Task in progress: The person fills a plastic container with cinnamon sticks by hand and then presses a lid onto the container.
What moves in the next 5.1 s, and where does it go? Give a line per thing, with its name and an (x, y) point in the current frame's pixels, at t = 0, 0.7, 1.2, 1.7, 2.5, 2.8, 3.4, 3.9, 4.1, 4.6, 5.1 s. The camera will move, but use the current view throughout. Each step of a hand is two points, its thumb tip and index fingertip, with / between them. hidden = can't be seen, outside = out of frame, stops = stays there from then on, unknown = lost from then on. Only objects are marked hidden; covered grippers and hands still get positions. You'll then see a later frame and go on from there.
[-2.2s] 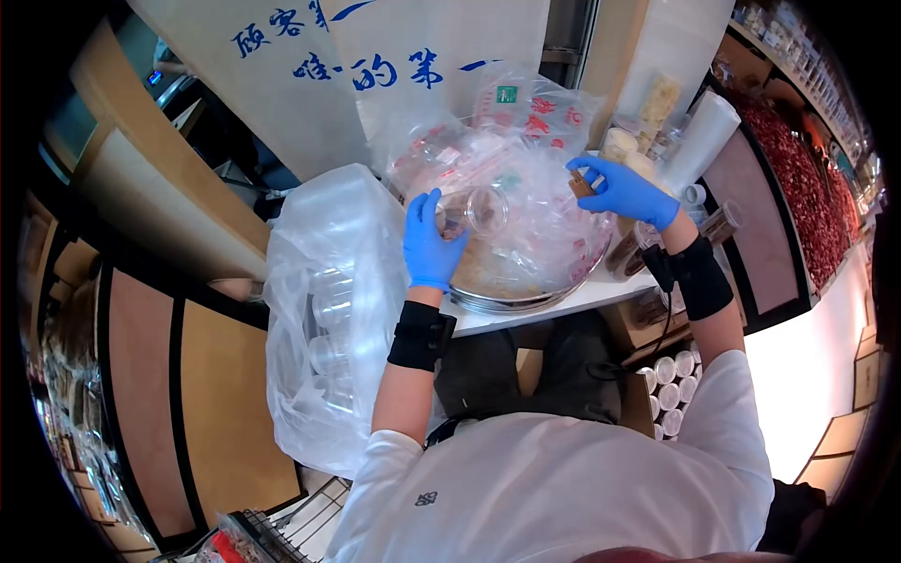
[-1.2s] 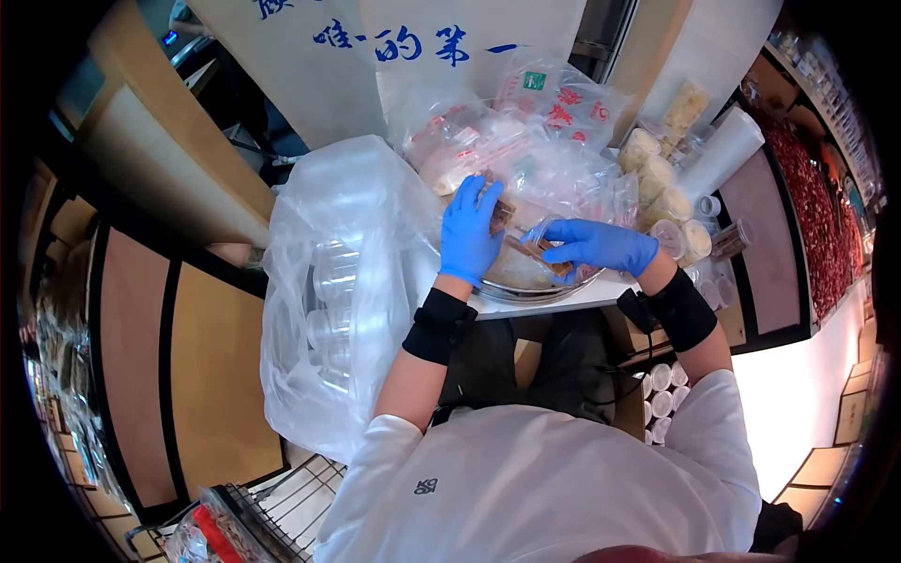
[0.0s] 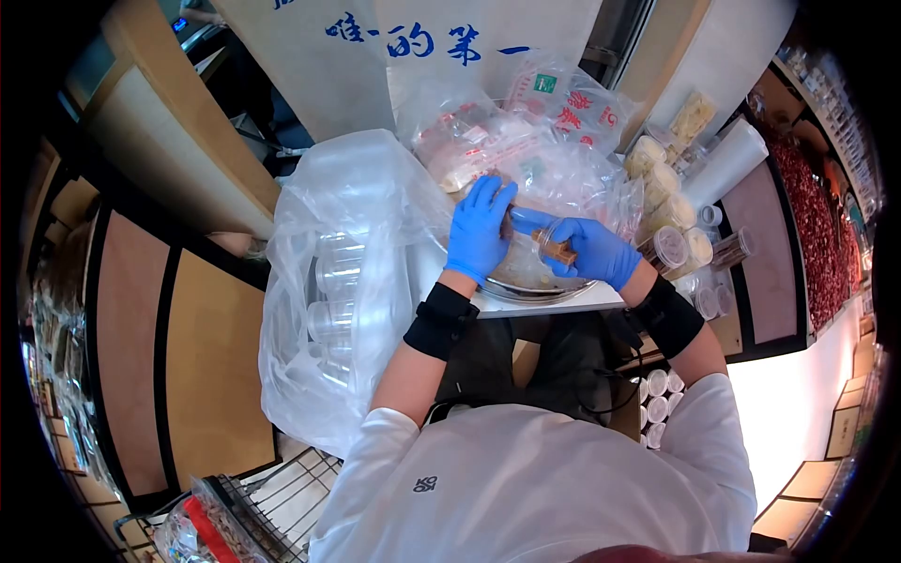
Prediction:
bunch of cinnamon sticks: (558, 252) (562, 243) (551, 229) (555, 250) (555, 240) (557, 241) (561, 242) (573, 257) (574, 257) (577, 258) (569, 273)
right hand: (558, 230)/(529, 222) (553, 232)/(546, 225) (555, 233)/(543, 210) (564, 267)/(535, 239) (553, 253)/(521, 220) (554, 251)/(524, 225) (554, 246)/(524, 235) (559, 245)/(528, 228) (557, 244)/(526, 225) (556, 246)/(528, 232) (559, 267)/(522, 238)

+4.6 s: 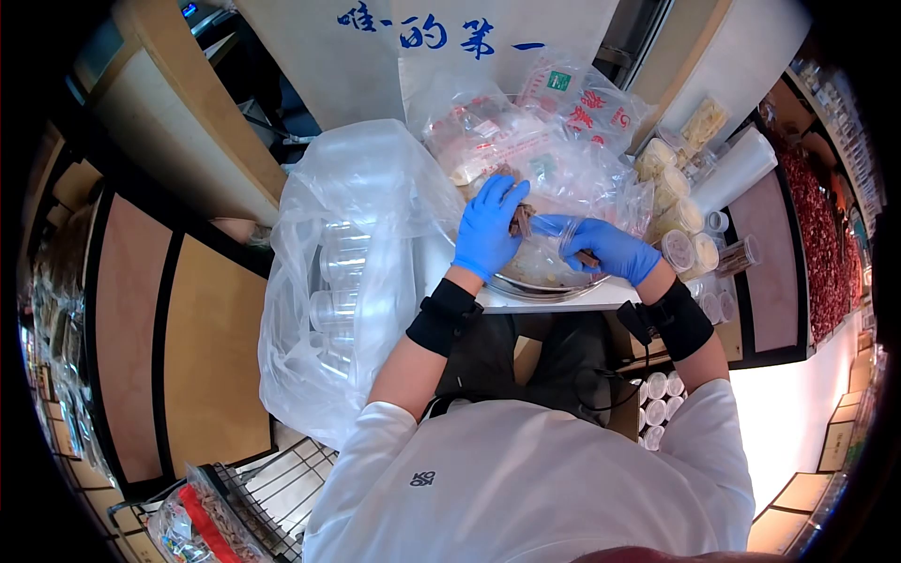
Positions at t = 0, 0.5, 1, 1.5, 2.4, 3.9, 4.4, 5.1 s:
clear plastic jar: (535, 222) (528, 218) (525, 217) (525, 216) (524, 214) (537, 203) (547, 219) (549, 218)
bunch of cinnamon sticks: (586, 258) (578, 272) (569, 274) (574, 272) (574, 263) (591, 267) (590, 276) (598, 263)
left hand: (517, 224)/(527, 183) (515, 214)/(519, 179) (516, 211)/(511, 177) (513, 212)/(507, 178) (515, 213)/(509, 177) (517, 198)/(523, 161) (526, 205)/(537, 180) (515, 215)/(547, 174)
right hand: (566, 244)/(538, 229) (568, 266)/(532, 235) (552, 270)/(516, 228) (556, 260)/(520, 226) (550, 235)/(531, 216) (579, 273)/(559, 213) (582, 293)/(562, 225) (591, 246)/(571, 219)

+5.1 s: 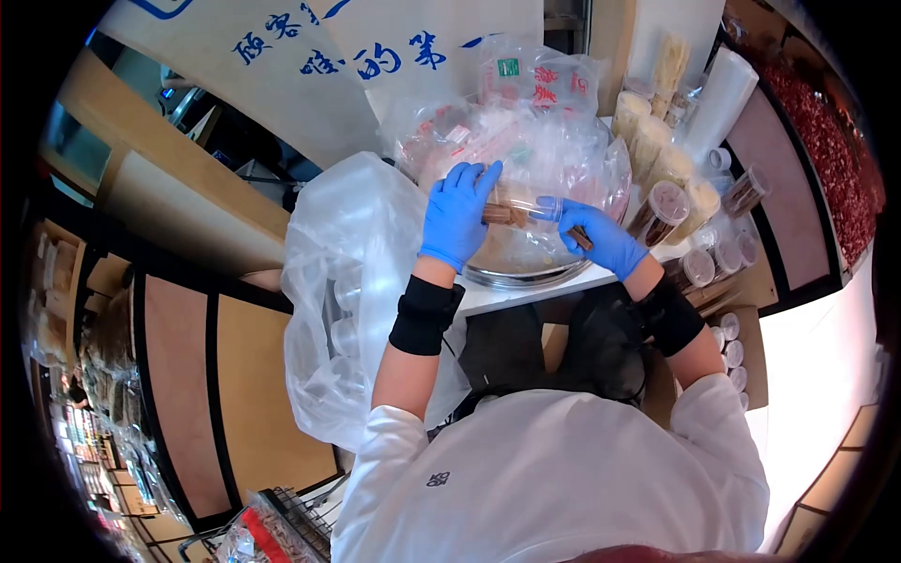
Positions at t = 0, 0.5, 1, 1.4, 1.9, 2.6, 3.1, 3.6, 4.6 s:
clear plastic jar: (515, 207) (509, 203) (495, 219) (480, 197) (451, 181) (517, 189) (513, 186) (521, 204) (523, 212)
bunch of cinnamon sticks: (579, 238) (577, 236) (573, 235) (564, 231) (566, 217) (585, 179) (572, 177) (557, 212) (506, 221)
left hand: (484, 212)/(500, 166) (505, 193)/(471, 146) (466, 190)/(453, 171) (478, 202)/(455, 162) (410, 172)/(386, 161) (461, 191)/(471, 181) (459, 191)/(470, 177) (465, 191)/(471, 178) (476, 193)/(481, 179)
right hand: (564, 222)/(541, 200) (564, 223)/(539, 212) (550, 224)/(520, 205) (545, 200)/(534, 205) (561, 195)/(545, 193) (566, 166)/(557, 156) (580, 163)/(568, 153) (562, 195)/(562, 189) (559, 227)/(529, 223)

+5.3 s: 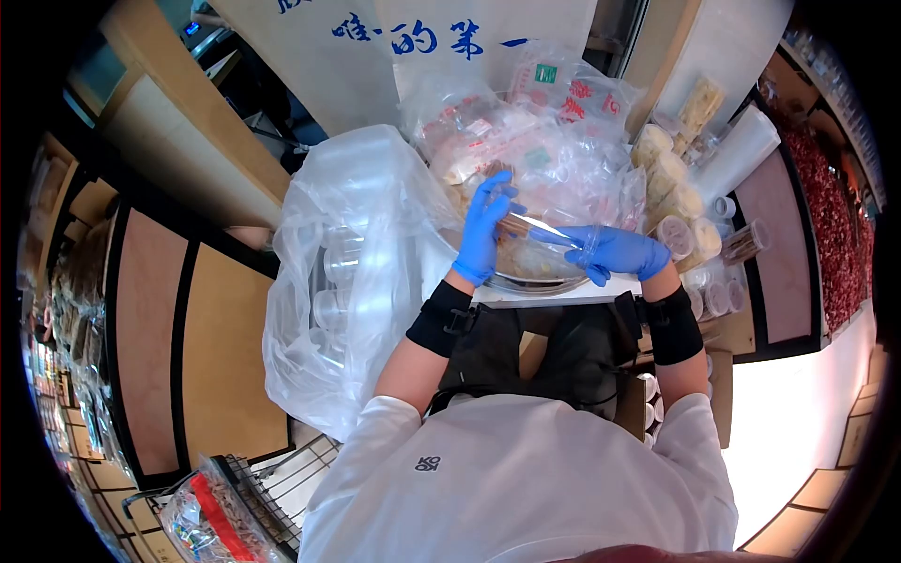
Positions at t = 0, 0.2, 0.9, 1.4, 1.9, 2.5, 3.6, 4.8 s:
clear plastic jar: (534, 225) (508, 189) (490, 184) (481, 180) (490, 187) (493, 188) (499, 196) (504, 179)
cinnamon stick: hidden hidden hidden (526, 230) (527, 171) (481, 186) hidden hidden
left hand: (502, 195)/(506, 173) (463, 168)/(468, 151) (434, 169)/(437, 156) (424, 170)/(430, 155) (431, 169)/(439, 154) (443, 168)/(447, 156) (445, 169)/(454, 156) (453, 156)/(464, 169)
right hand: (571, 252)/(544, 236) (588, 199)/(573, 190) (497, 248)/(481, 233) (529, 243)/(533, 229) (546, 178)/(538, 171) (522, 191)/(500, 173) (528, 210)/(507, 188) (535, 229)/(536, 215)

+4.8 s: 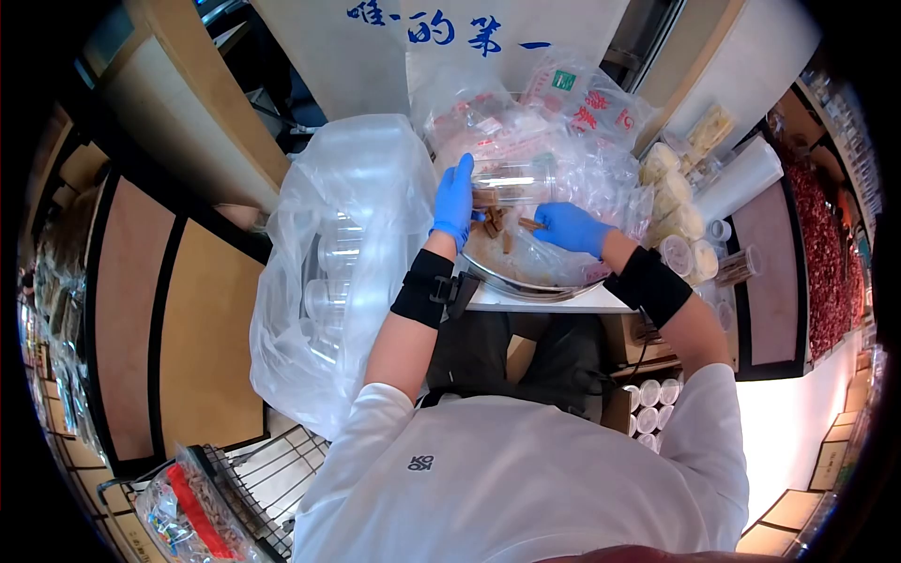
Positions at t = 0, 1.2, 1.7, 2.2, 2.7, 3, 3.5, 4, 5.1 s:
clear plastic jar: (515, 182) (522, 192) (526, 199) (525, 203) (524, 204) (526, 205) (526, 202) (531, 207) (498, 172)
cinnamon stick: (531, 224) (524, 205) (513, 216) (504, 215) hidden hidden hidden hidden hidden
left hand: (467, 152)/(475, 167) (478, 159)/(492, 168) (482, 162)/(497, 169) (488, 165)/(498, 176) (483, 165)/(500, 171) (484, 166)/(504, 168) (481, 167)/(501, 167) (487, 169)/(504, 167) (443, 158)/(455, 149)
right hand: (539, 235)/(540, 221) (536, 197)/(536, 192) (542, 216)/(529, 209) (555, 236)/(519, 207) (562, 238)/(530, 214) (556, 235)/(523, 213) (550, 220)/(521, 197) (551, 229)/(532, 217) (510, 235)/(503, 222)

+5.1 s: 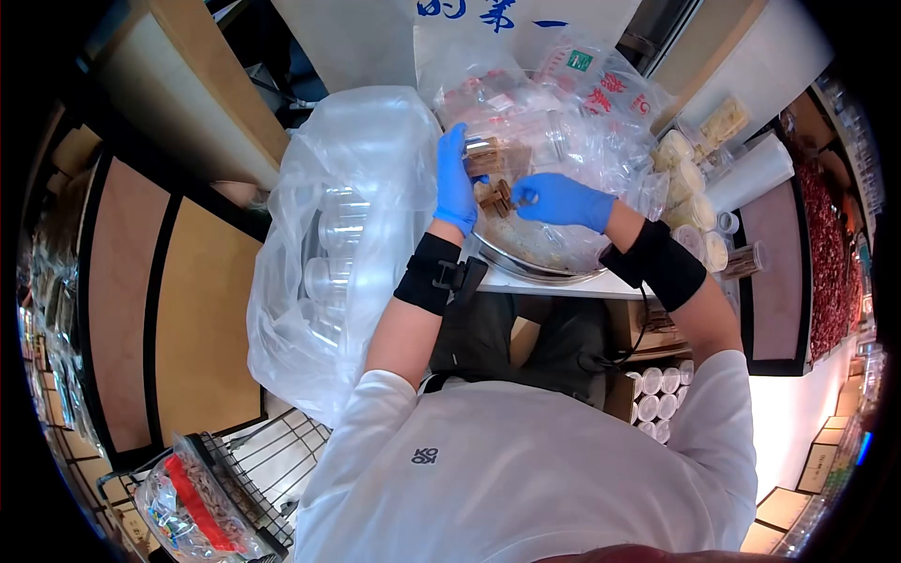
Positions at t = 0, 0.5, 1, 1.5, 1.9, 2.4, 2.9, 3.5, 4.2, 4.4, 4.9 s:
clear plastic jar: (514, 149) (514, 144) (514, 141) (526, 160) (524, 164) (524, 171) (524, 172) (519, 186) (512, 152) stops
cinnamon stick: hidden (486, 193) (583, 157) (534, 157) (508, 168) hidden hidden hidden hidden hidden hidden
left hand: (457, 133)/(469, 124) (448, 134)/(459, 122) (451, 134)/(462, 124) (468, 133)/(480, 124) (467, 136)/(481, 125) (471, 140)/(482, 121) (473, 142)/(485, 124) (481, 144)/(502, 130) (451, 135)/(471, 125) stops
right hand: (523, 215)/(516, 201) (496, 202)/(490, 195) (596, 170)/(597, 157) (548, 163)/(534, 142) (550, 175)/(525, 160) (579, 180)/(536, 165) (566, 192)/(532, 177) (536, 223)/(501, 199) (539, 219)/(529, 209) (505, 206)/(492, 183) (507, 219)/(492, 202)

